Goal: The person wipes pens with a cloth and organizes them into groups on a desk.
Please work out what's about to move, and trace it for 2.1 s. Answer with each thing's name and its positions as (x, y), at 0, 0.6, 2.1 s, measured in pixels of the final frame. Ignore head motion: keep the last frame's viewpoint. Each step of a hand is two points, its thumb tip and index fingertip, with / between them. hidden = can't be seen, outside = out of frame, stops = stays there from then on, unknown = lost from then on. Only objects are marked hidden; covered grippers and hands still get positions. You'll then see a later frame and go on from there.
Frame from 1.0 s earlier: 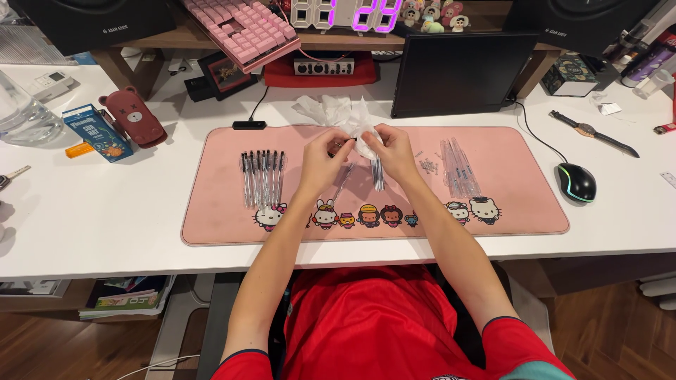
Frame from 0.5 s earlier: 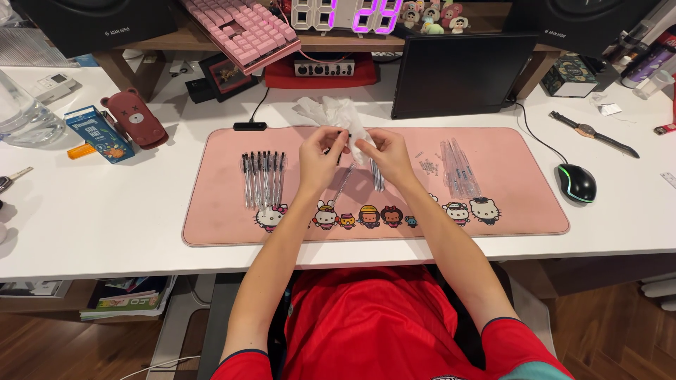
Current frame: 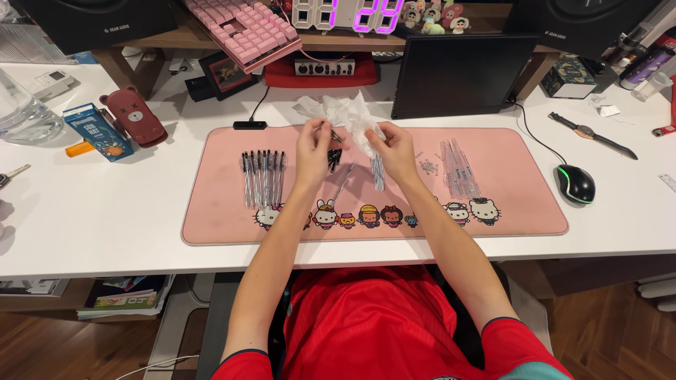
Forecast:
small black pen cap: (332, 133) (351, 145) hidden
left hand: (330, 123)/(335, 122) (359, 142)/(348, 133) (360, 147)/(356, 145)
right hand: (366, 131)/(365, 127) (357, 138)/(354, 135) (356, 136)/(355, 137)

